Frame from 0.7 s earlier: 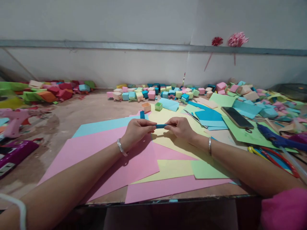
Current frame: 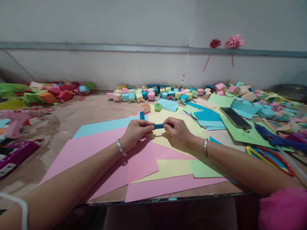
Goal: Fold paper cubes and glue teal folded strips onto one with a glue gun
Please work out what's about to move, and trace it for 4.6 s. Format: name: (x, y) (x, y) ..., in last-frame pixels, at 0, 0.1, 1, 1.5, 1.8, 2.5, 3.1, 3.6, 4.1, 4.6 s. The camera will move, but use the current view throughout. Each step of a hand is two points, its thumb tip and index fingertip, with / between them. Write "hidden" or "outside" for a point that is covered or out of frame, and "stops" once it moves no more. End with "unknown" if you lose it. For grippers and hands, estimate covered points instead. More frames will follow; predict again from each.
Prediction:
teal folded paper strip: (159, 127) (159, 128) (160, 133) (159, 132) (159, 132) (158, 135) (158, 137) (160, 133) (158, 133) (158, 138)
left hand: (157, 128)/(156, 127) (157, 130)/(158, 127) (161, 133)/(158, 139) (159, 130)/(157, 128) (159, 130)/(157, 129) (160, 133)/(157, 128) (160, 133)/(160, 135) (162, 135)/(162, 131) (161, 134)/(160, 130) (161, 135)/(158, 135)
right hand: (166, 126)/(163, 128) (167, 128)/(164, 130) (162, 132)/(163, 131) (160, 130)/(161, 128) (162, 130)/(161, 129) (161, 133)/(161, 135) (160, 134)/(163, 136) (161, 131)/(164, 133) (160, 131)/(163, 134) (161, 135)/(163, 138)

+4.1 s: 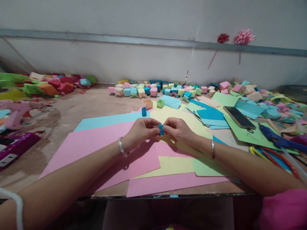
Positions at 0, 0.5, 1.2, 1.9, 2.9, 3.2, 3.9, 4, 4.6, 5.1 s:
left hand: (163, 131)/(162, 127) (163, 131)/(160, 132) (162, 124)/(159, 125) (163, 126)/(160, 129) (163, 128)/(160, 129) (163, 126)/(159, 125) (164, 129)/(160, 133) (165, 130)/(161, 134) (161, 121)/(157, 122) (163, 128)/(164, 122)
right hand: (163, 128)/(166, 131) (163, 131)/(165, 135) (168, 127)/(167, 129) (168, 122)/(166, 125) (164, 128)/(159, 127) (164, 127)/(160, 127) (165, 128)/(163, 133) (165, 129)/(163, 135) (162, 127)/(159, 126) (166, 127)/(161, 126)

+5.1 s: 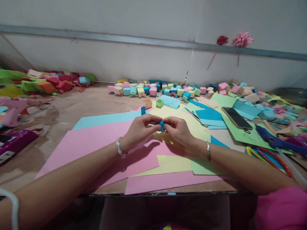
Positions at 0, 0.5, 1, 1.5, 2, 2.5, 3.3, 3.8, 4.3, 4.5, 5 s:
teal folded paper strip: (162, 126) (160, 125) (159, 124) (157, 131) (162, 131) (163, 132) (164, 131) (161, 126) (162, 126) (161, 125) (161, 123)
left hand: (162, 127)/(163, 121) (160, 125)/(161, 119) (161, 129)/(163, 119) (158, 135)/(159, 131) (164, 135)/(164, 130) (163, 132)/(164, 130) (163, 130)/(164, 132) (160, 126)/(160, 124) (162, 126)/(161, 121) (163, 126)/(162, 123) (161, 124)/(160, 120)
right hand: (165, 126)/(160, 125) (163, 125)/(159, 126) (164, 125)/(161, 126) (162, 133)/(161, 136) (167, 130)/(164, 132) (166, 130)/(164, 133) (168, 126)/(164, 126) (165, 125)/(161, 127) (164, 126)/(164, 131) (163, 125)/(162, 128) (163, 128)/(160, 126)

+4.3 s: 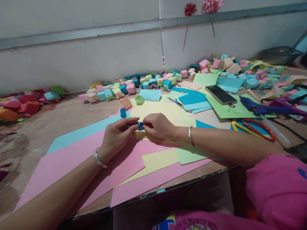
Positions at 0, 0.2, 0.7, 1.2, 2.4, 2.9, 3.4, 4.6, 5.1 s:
teal folded paper strip: (141, 126) (140, 125) (139, 123) (138, 124) (134, 122) (134, 123) (135, 126) (137, 120) (137, 123)
left hand: (139, 126)/(139, 121) (140, 127)/(140, 123) (138, 125)/(137, 120) (137, 125)/(139, 122) (133, 127)/(132, 123) (135, 128)/(135, 121) (137, 131)/(139, 132) (139, 121)/(141, 126) unknown
right hand: (144, 126)/(146, 130) (143, 125)/(143, 127) (142, 127)/(139, 127) (138, 132)/(146, 128) (140, 125)/(138, 123) (142, 124)/(137, 124) (139, 127)/(138, 127) (159, 119)/(159, 120) (254, 130)/(243, 120)

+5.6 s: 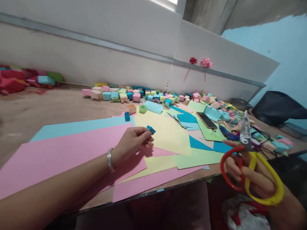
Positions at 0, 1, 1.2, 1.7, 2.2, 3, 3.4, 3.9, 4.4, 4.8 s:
teal folded paper strip: (151, 130) (146, 122) (146, 122) (147, 123) (148, 124) stops
scissors with red and yellow handles: (248, 153) (171, 140) (170, 140) (169, 141) (169, 141) (169, 141) (169, 141) (169, 141) (194, 137) (218, 141)
left hand: (155, 133)/(153, 140) (149, 126)/(149, 131) (150, 127)/(150, 132) (150, 128)/(151, 135) (152, 129)/(151, 135) (151, 129)/(151, 135) (151, 129)/(151, 135) (151, 129)/(151, 136) (152, 128)/(151, 134) (153, 127)/(151, 131)
right hand: (228, 162)/(216, 144) (166, 148)/(165, 137) (165, 149)/(164, 138) (165, 149)/(164, 137) (166, 149)/(164, 138) (165, 150)/(165, 139) (166, 149)/(165, 138) (166, 149)/(166, 140) (189, 142)/(191, 133) (220, 147)/(220, 140)

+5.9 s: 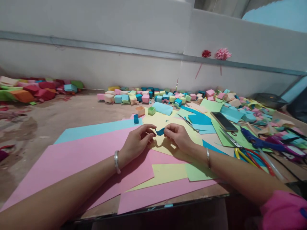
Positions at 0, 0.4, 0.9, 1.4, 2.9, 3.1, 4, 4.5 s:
teal folded paper strip: (161, 132) (160, 138) (159, 134) (158, 138) (161, 139) (160, 138) (158, 137) hidden
left hand: (155, 135)/(157, 130) (156, 138)/(156, 139) (157, 136)/(156, 138) (155, 141)/(155, 142) (157, 143)/(157, 142) (158, 141)/(158, 144) (158, 140)/(158, 143) (158, 136)/(158, 140)
right hand: (163, 132)/(165, 135) (161, 137)/(161, 139) (162, 134)/(162, 136) (159, 140)/(161, 144) (161, 138)/(160, 135) (162, 138)/(160, 135) (161, 142)/(158, 142) (159, 145)/(156, 140)

